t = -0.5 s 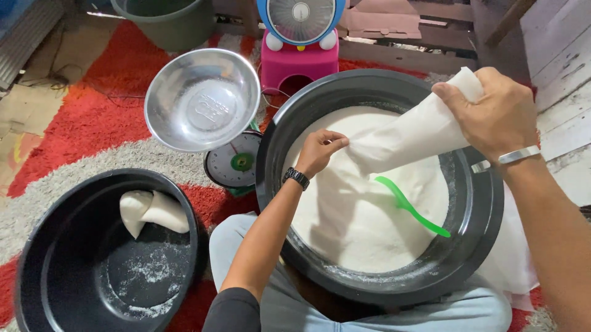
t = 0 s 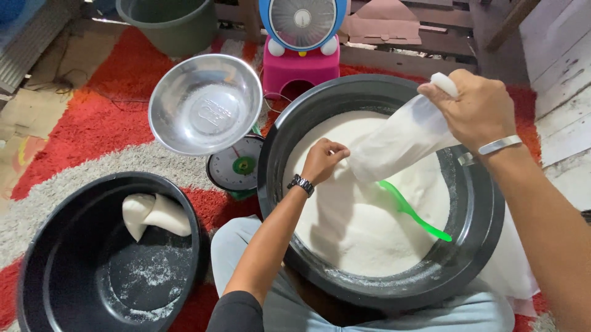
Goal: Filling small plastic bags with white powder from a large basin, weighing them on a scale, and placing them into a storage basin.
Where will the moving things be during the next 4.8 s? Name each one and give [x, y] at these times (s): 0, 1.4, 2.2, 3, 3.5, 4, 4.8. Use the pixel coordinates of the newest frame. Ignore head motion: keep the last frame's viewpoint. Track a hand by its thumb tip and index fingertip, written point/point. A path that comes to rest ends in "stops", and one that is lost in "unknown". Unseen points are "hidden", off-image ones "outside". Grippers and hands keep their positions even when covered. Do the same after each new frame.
small translucent plastic bag: [402, 136] [383, 137] [386, 139] [395, 120] [405, 140] [406, 160] [381, 180]
left hand: [347, 153]/[345, 154] [370, 111]/[388, 96] [375, 108]/[386, 93] [392, 91]/[384, 86] [384, 136]/[385, 119] [392, 184]/[386, 146] [371, 166]/[375, 156]
right hand: [421, 86]/[450, 95] [407, 134]/[413, 111] [418, 123]/[414, 122] [438, 90]/[453, 83] [431, 101]/[425, 97] [434, 136]/[430, 125] [386, 188]/[391, 152]

